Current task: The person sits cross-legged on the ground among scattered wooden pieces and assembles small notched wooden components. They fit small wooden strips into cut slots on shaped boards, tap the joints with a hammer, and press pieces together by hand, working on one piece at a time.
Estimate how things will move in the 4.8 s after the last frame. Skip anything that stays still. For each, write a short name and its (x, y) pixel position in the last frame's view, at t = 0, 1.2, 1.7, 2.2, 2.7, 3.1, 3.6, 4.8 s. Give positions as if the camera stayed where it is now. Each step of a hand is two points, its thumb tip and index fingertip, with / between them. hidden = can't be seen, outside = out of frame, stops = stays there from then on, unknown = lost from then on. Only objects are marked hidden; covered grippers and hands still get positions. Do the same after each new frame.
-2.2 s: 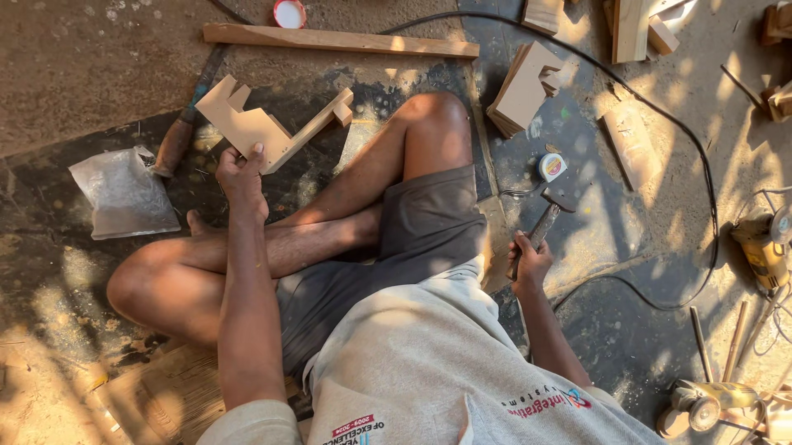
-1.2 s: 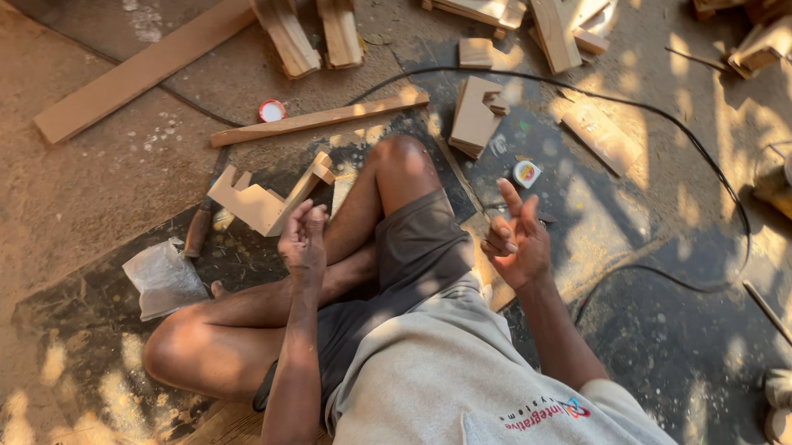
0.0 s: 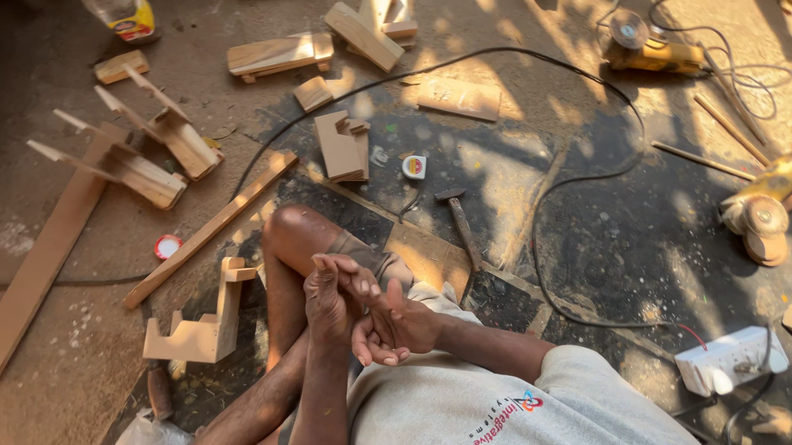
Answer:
left hand: (318, 259)/(352, 264) (219, 343)/(265, 336) (238, 333)/(254, 323) (242, 333)/(253, 321) (248, 325)/(266, 326) (246, 325)/(250, 327) (237, 324)/(254, 310) (254, 331)/(286, 309)
right hand: (404, 276)/(336, 281) (317, 379)/(277, 341) (286, 374)/(249, 326) (279, 361)/(247, 325) (285, 361)/(244, 333) (292, 263)/(232, 291) (294, 306)/(244, 299) (333, 317)/(281, 310)

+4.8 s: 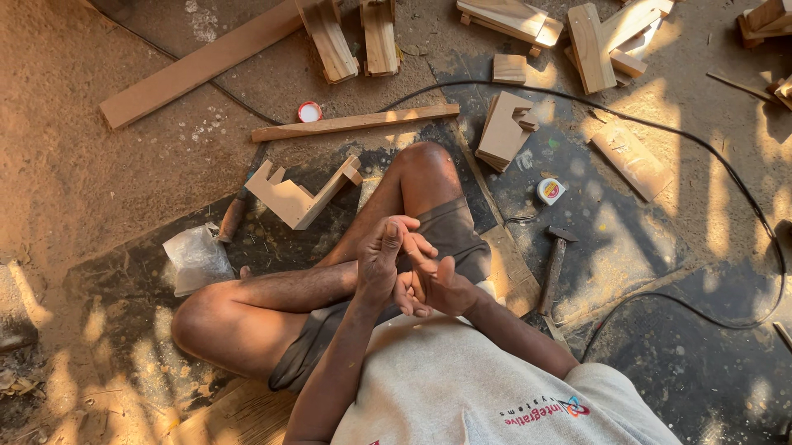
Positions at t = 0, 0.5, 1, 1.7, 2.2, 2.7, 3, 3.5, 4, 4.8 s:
wooden stand with two notched side panels: (301, 201) (301, 201) (301, 201) (301, 201) (301, 201) (301, 201) (291, 188) (277, 212) (277, 217) (258, 225)
left hand: (391, 228)/(416, 229) (388, 223)/(411, 216) (361, 230)/(386, 218) (350, 237)/(365, 235) (351, 249)/(358, 251) (349, 246)/(360, 255) (348, 247)/(357, 253) (280, 240)/(250, 236) (298, 254)/(281, 244) (298, 270)/(278, 267)
right hand: (456, 262)/(397, 228) (461, 230)/(395, 217) (445, 227)/(382, 225) (378, 242)/(353, 231) (362, 214)/(356, 195) (330, 197)/(314, 171) (313, 184)/(310, 174) (303, 202)/(313, 189) (300, 218)/(319, 191) (293, 236)/(291, 219)

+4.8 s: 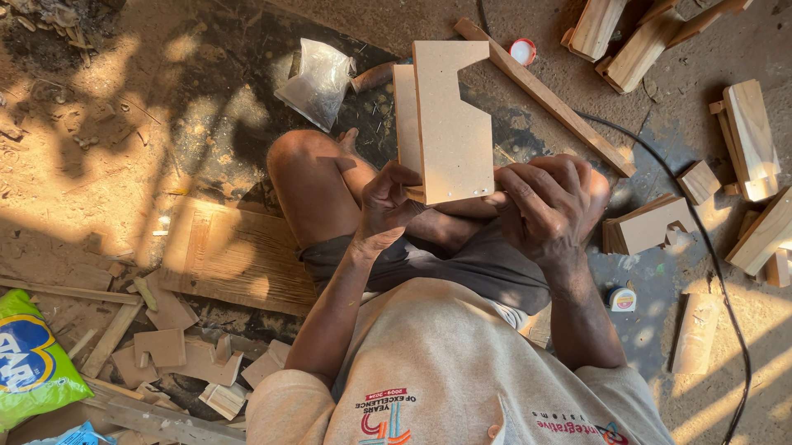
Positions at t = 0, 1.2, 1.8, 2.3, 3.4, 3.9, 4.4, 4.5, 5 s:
wooden stand with two notched side panels: (453, 142) (453, 129) (435, 120) (418, 128) (436, 124) stops
hammer with wooden handle: hidden hidden hidden (600, 339) (530, 174) (468, 139) (473, 130) (467, 133) (474, 136)
left hand: (431, 202)/(421, 185) (435, 180)/(436, 150) (427, 135)/(426, 143) (413, 144)/(412, 149) (429, 135)/(426, 139) (432, 135)/(428, 143) (432, 135)/(427, 141) (432, 135)/(429, 140) (434, 132)/(430, 135)
right hand: (485, 188)/(498, 173) (486, 164)/(489, 152) (490, 139)/(503, 123) (554, 285)/(591, 287) (512, 221)/(542, 190) (470, 184)/(480, 152) stops

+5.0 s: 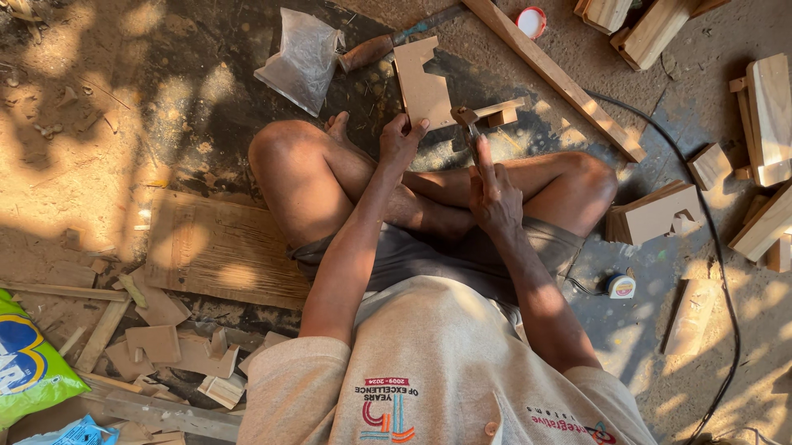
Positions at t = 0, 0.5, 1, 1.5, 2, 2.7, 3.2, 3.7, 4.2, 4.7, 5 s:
wooden stand with two notched side panels: (434, 100) (433, 99) (432, 98) (431, 97) (430, 96) (438, 108) (455, 96) (453, 122) (462, 146) (446, 166) (437, 160)
hammer with wooden handle: (476, 146) (478, 140) (471, 142) (467, 143) (467, 142) (529, 173) (509, 149) (503, 157) (491, 143) stops
left hand: (431, 115)/(427, 118) (430, 115)/(425, 120) (429, 116)/(427, 119) (430, 113)/(427, 117) (431, 112)/(428, 121) (423, 112)/(422, 122) (399, 110)/(410, 113) (412, 136)/(417, 140) (405, 132)/(430, 116) (380, 118)/(430, 111) (388, 117)/(429, 110)
right hand: (472, 170)/(484, 138) (474, 166)/(486, 134) (472, 168)/(480, 133) (471, 171)/(476, 137) (475, 168)/(483, 131) (516, 174)/(518, 172) (510, 143)/(506, 144) (569, 158)/(525, 132) (495, 256)/(463, 185) (428, 260)/(473, 177) (430, 245)/(476, 177)

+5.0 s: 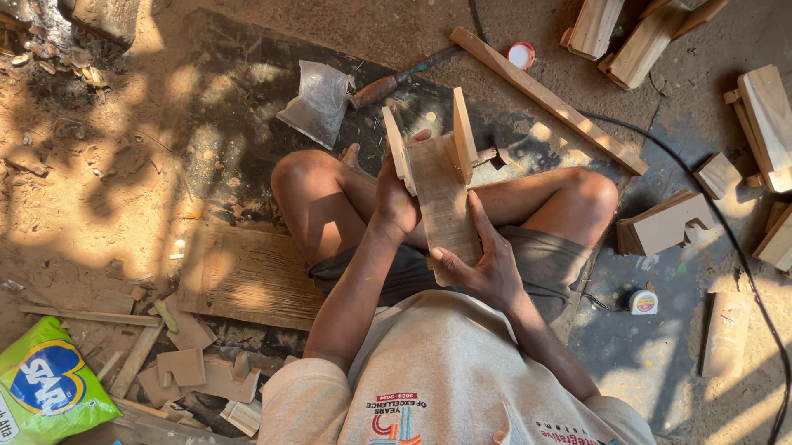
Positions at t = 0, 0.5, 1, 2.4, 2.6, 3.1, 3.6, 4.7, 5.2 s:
wooden stand with two notched side panels: (439, 179) (464, 167) (564, 134) (697, 78) stops
wooden base board with cross cleat: (767, 126) (767, 126) (767, 126) (767, 126) (767, 126) (767, 126) (762, 133) (453, 140) (446, 121)
left hand: (392, 142)/(429, 135) (423, 155)/(455, 152) (432, 201)/(433, 190) (416, 216)/(410, 197) (415, 216)/(411, 198) (400, 218)/(395, 200) (396, 222)/(394, 202) (423, 161)/(419, 120) (418, 148)/(405, 119)
right hand: (434, 254)/(474, 190) (448, 230)/(487, 182) (544, 180)/(561, 160) (637, 228)/(688, 247) (661, 224)/(708, 238) (730, 156)/outside (719, 157)/(758, 154) (497, 143)/(485, 137) (469, 135)/(482, 99)

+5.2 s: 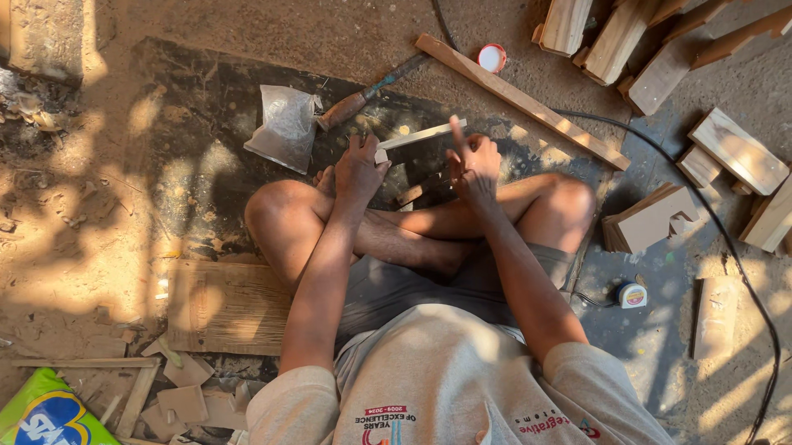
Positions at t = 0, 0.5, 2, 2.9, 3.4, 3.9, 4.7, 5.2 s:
right hand: (443, 147)/(451, 111) (477, 131)/(498, 97) (477, 58)/(489, 38) (458, 159)/(448, 131) (458, 161)/(461, 123) (444, 169)/(459, 125) (447, 168)/(467, 122) (420, 174)/(431, 128)

